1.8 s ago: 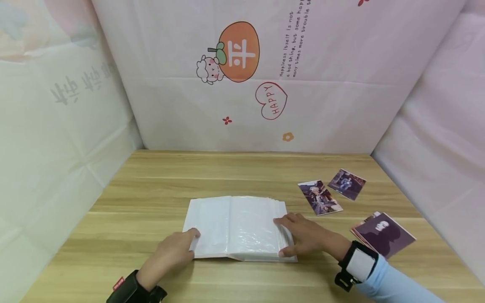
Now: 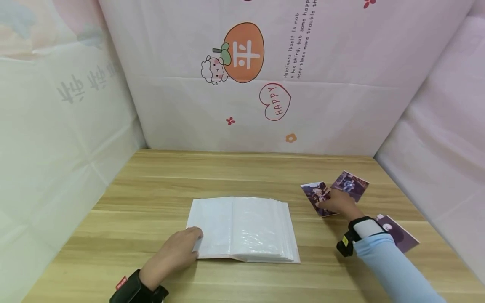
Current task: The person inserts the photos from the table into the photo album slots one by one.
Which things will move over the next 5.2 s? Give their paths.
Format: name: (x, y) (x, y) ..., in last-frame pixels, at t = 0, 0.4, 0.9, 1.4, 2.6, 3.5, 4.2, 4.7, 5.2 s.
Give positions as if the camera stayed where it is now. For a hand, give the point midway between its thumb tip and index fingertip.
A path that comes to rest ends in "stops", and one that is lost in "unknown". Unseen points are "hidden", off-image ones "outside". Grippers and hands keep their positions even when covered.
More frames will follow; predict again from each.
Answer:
photo of white-haired figure in a street: (322, 199) (320, 200) (319, 199) (320, 198) (285, 177) (250, 174) (227, 172) (221, 178) (222, 174)
left hand: (204, 246) (205, 245) (207, 246) (207, 247) (225, 247) stops
right hand: (329, 203) (328, 203) (332, 198) (335, 194) (301, 177) (264, 173) (240, 173) (235, 178) (235, 175)

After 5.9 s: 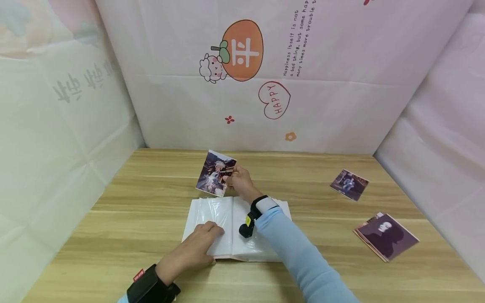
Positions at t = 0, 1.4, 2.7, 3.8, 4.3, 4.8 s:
photo of white-haired figure in a street: (216, 173) (219, 180) (217, 186) (216, 199) (215, 205) (214, 208)
right hand: (231, 175) (233, 171) (231, 175) (228, 185) (228, 188) (227, 190)

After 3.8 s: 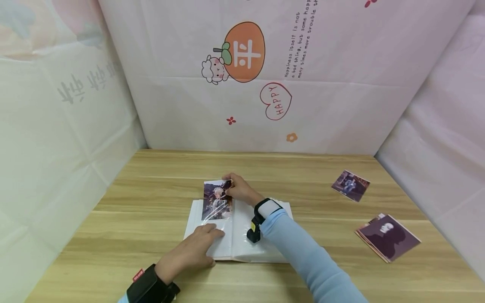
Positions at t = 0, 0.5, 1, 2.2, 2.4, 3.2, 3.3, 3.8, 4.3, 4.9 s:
photo of white-haired figure in a street: (217, 199) (217, 205) (216, 209) (215, 218) (214, 221) stops
right hand: (229, 186) (229, 189) (229, 191) (231, 198) (231, 200) (229, 197) (229, 195) (246, 200) (271, 209) (281, 226)

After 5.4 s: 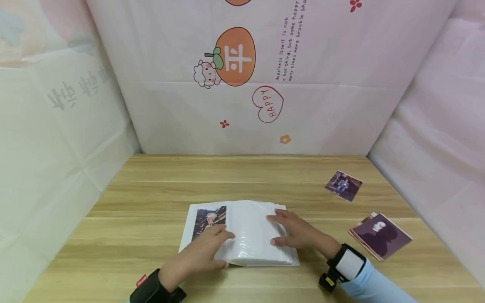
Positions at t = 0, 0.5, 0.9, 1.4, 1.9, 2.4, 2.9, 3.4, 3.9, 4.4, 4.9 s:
dark purple portrait photo: (382, 235) (382, 235) (382, 235) (382, 235) (382, 235) (382, 235) (381, 235) (377, 232) (375, 231) (363, 218) (331, 204)
left hand: (235, 251) (252, 256) (251, 256) (250, 255) (250, 254) (249, 254) (250, 254) (250, 254) (250, 254) stops

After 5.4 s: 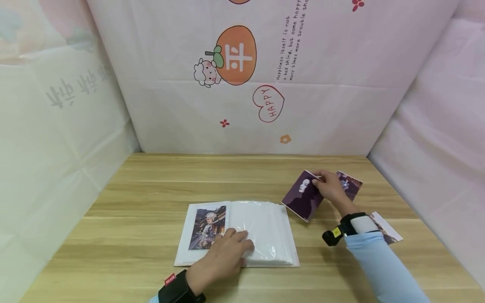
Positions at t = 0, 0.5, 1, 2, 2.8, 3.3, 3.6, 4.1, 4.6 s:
dark purple portrait photo: (305, 195) (283, 184) (266, 177) (259, 180) (255, 184) (254, 184) (253, 186) (253, 192) (252, 198)
right hand: (318, 177) (297, 167) (281, 161) (270, 163) (263, 165) (258, 167) (257, 168) (257, 174) (258, 179)

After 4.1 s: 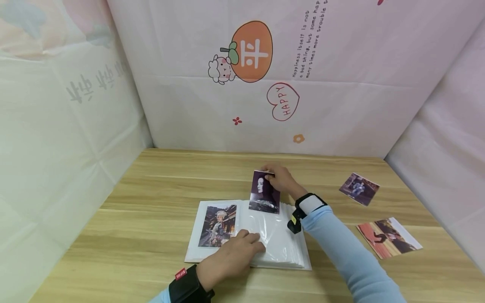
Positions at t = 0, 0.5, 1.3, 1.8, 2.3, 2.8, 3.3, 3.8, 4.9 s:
dark purple portrait photo: (265, 192) (264, 198) (264, 206) (264, 210) (264, 212) (264, 216) (264, 218) (264, 221) (264, 226)
right hand: (269, 173) (269, 178) (267, 187) (268, 190) (266, 194) (266, 199) (266, 200) stops

